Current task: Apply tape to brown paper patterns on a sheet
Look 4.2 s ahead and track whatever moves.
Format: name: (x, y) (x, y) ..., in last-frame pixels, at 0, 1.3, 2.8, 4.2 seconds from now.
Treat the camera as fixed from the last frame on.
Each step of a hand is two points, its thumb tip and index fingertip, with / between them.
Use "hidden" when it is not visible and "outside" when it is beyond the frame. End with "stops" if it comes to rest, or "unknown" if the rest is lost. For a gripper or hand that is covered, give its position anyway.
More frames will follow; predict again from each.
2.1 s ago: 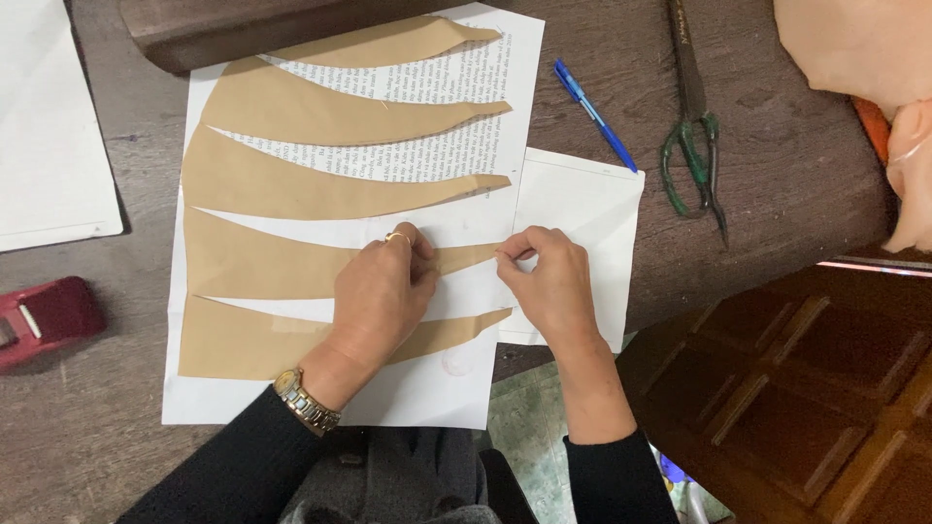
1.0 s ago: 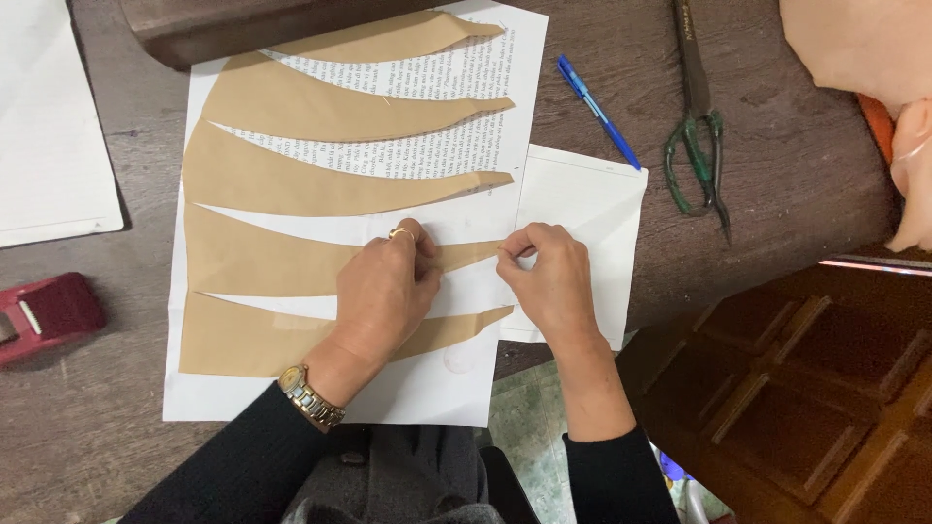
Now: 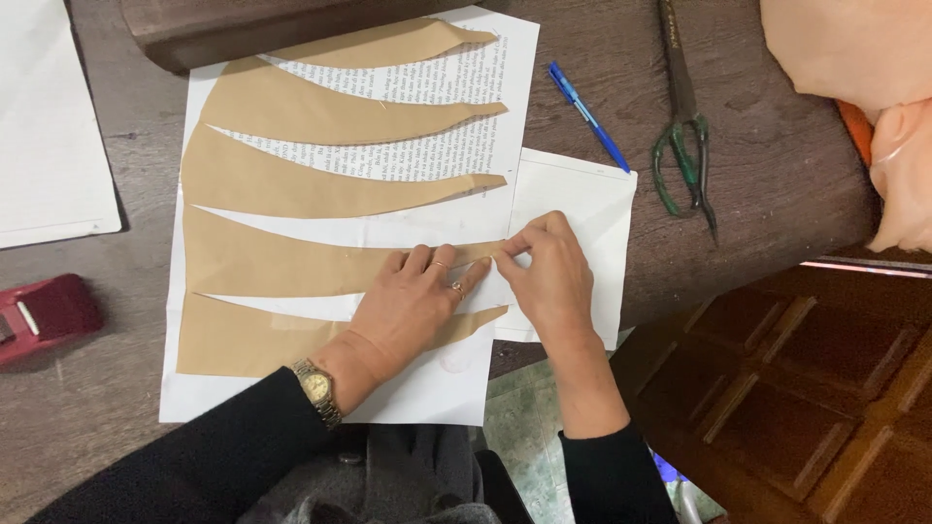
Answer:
strip of clear tape: hidden hidden (103, 285) (392, 326)
left hand: (448, 301)/(485, 269) (115, 333)/(35, 248) (56, 314)/(60, 303) (347, 330)/(350, 314)
right hand: (505, 258)/(509, 256) (332, 244)/(316, 239) (151, 280)/(151, 272) (429, 324)/(426, 308)

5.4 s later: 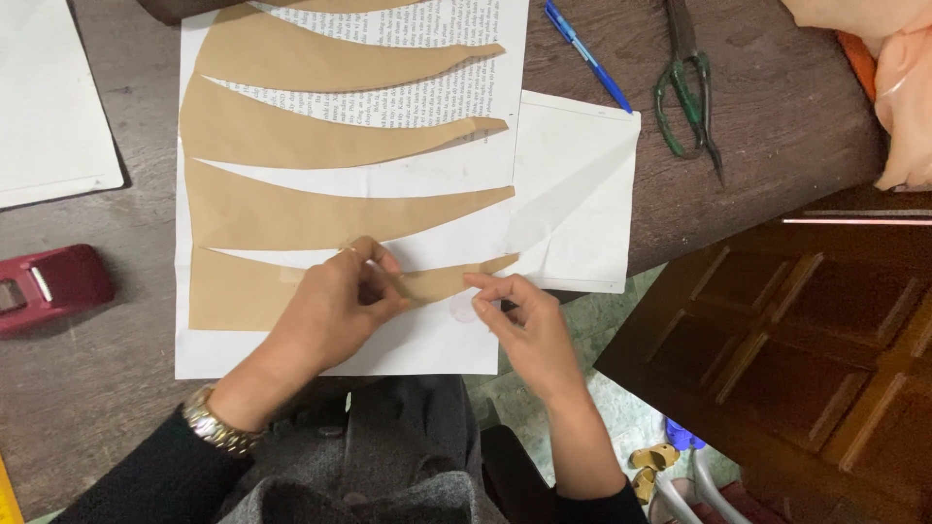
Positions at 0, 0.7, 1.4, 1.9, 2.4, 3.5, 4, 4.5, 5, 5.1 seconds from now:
strip of clear tape: (441, 294) (474, 280) (476, 279) (479, 278) (480, 277) (479, 276) (477, 277) (469, 286) hidden hidden
left hand: (399, 307)/(394, 279) (434, 292)/(434, 282) (438, 288)/(437, 286) (437, 286)/(435, 284) (436, 286)/(436, 284) (455, 294)/(461, 280) (460, 304)/(482, 281) (410, 337)/(430, 315) (3, 311)/outside outside
right hand: (475, 302)/(474, 302) (507, 275)/(507, 276) (509, 269)/(510, 267) (506, 268)/(512, 268) (507, 268)/(511, 271) (508, 271)/(514, 273) (549, 255)/(580, 248) (495, 314)/(494, 268) (317, 242)/(302, 234) (196, 247)/(185, 243)

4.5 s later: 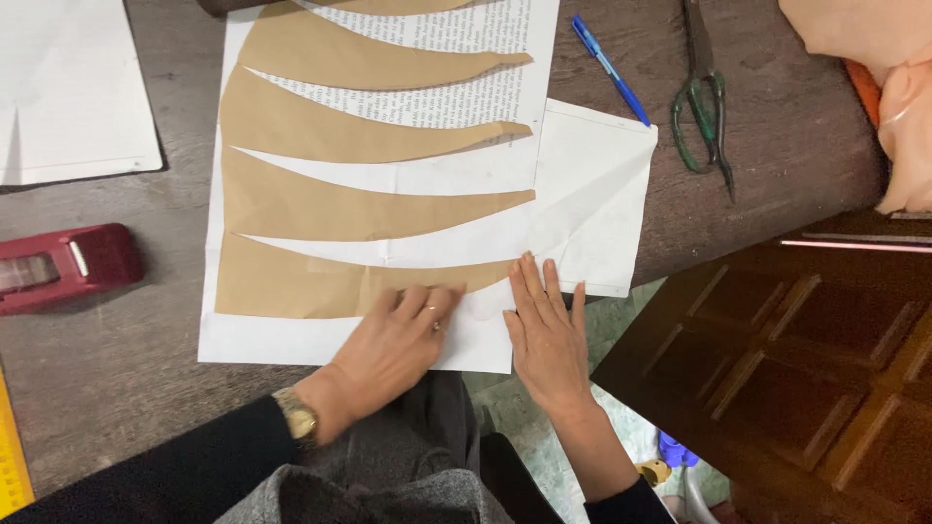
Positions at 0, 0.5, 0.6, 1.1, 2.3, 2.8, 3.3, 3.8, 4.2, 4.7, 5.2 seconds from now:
strip of clear tape: hidden hidden hidden hidden (153, 220) (269, 206) (390, 190) (415, 179) (394, 149) (422, 145) (437, 139)
left hand: (426, 329)/(445, 309) (44, 280)/outside (28, 312)/outside (66, 314)/(26, 245) (64, 232)/(92, 239) (204, 208)/(213, 209) (334, 207)/(331, 202) (354, 182)/(353, 184) (335, 151)/(332, 131) (370, 145)/(368, 135) (384, 145)/(384, 132)
right hand: (509, 311)/(510, 266) (349, 229)/(335, 221) (235, 227)/(223, 223) (43, 271)/(66, 271) (194, 207)/(197, 209) (326, 209)/(312, 169) (435, 203)/(437, 193) (466, 187)/(468, 181) (450, 147)/(452, 148) (472, 148)/(473, 151) (482, 133)/(486, 135)

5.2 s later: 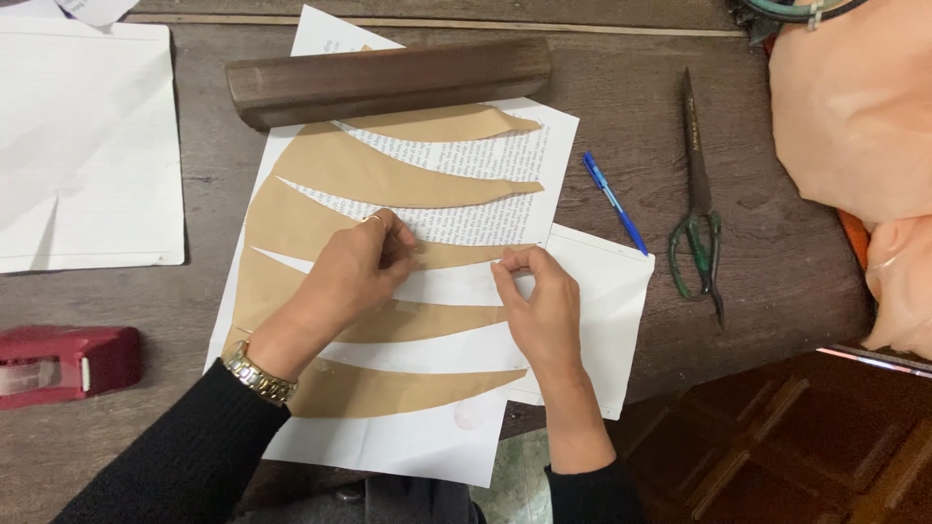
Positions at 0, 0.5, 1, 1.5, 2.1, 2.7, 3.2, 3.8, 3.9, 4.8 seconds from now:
strip of clear tape: (456, 265) (451, 266) (451, 266) (465, 266) (471, 268) (472, 269) (471, 268) (478, 267) (479, 268) hidden
left hand: (405, 265)/(406, 249) (403, 271)/(408, 253) (396, 267)/(403, 251) (414, 271)/(418, 260) (420, 265)/(422, 256) (426, 268)/(425, 259) (427, 266)/(422, 258) (446, 301)/(465, 286) (439, 305)/(476, 277) (288, 334)/(315, 279)
right hand: (499, 266)/(502, 267) (496, 270)/(501, 271) (493, 270)/(498, 269) (509, 267)/(509, 264) (515, 265)/(514, 262) (516, 265)/(516, 263) (517, 266)/(515, 265) (520, 265)/(522, 263) (519, 265)/(523, 260) (467, 276)/(468, 256)

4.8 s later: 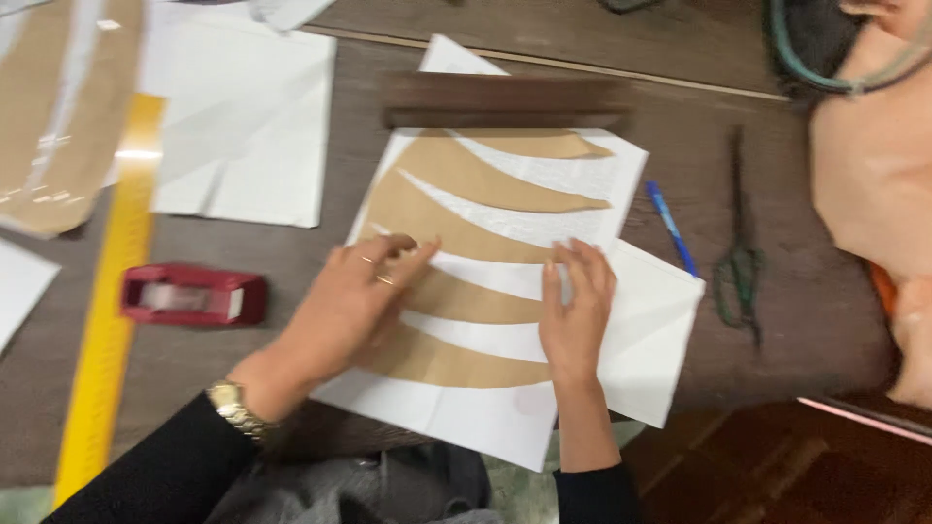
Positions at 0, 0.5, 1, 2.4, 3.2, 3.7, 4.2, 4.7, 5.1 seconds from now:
strip of clear tape: hidden hidden (232, 304) (574, 312) (587, 263) stops
left hand: (395, 294)/(431, 248) (202, 337)/(207, 268) (197, 339)/(202, 274) (566, 305)/(556, 307) (576, 268)/(575, 266) (575, 269)/(568, 254) (573, 269)/(566, 257) stops
right hand: (546, 270)/(547, 254) (215, 279)/(222, 295) (242, 303)/(268, 306) (598, 315)/(582, 307) (598, 268)/(596, 274) stops

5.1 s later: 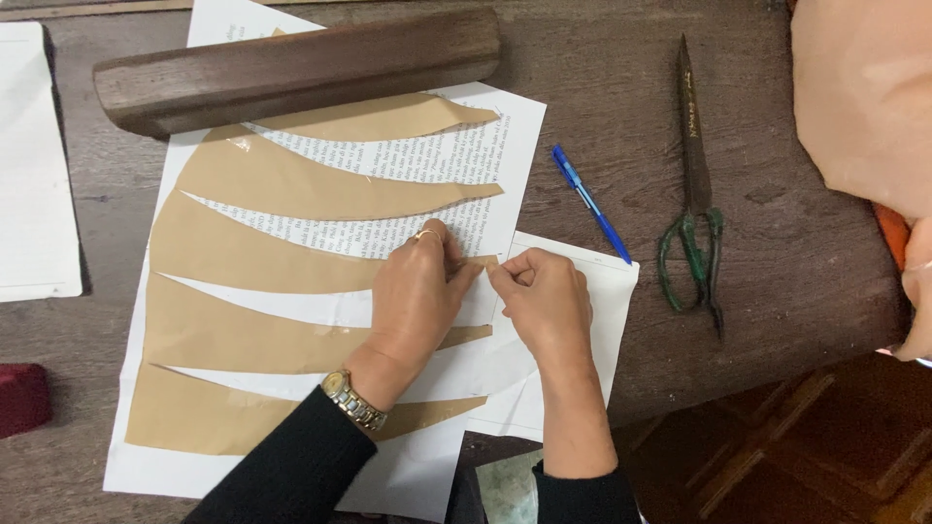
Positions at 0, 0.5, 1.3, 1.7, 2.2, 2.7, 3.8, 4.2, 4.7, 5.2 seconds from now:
strip of clear tape: hidden hidden hidden hidden (34, 387) (100, 357) (360, 284) (394, 266) (395, 251) (346, 221)
left hand: (468, 273)/(452, 265) (449, 294)/(468, 280) outside outside outside (26, 369)/(26, 363) (301, 300)/(306, 265) (328, 275)/(322, 265) (332, 254)/(328, 247) (271, 229)/(270, 184)
right hand: (494, 270)/(500, 277) (490, 262)/(506, 283) (104, 342)/(116, 334) outside (111, 383)/(131, 380) (155, 354)/(149, 345) (413, 283)/(415, 269) (450, 272)/(453, 237) (457, 250)/(459, 241) (414, 223)/(429, 182)

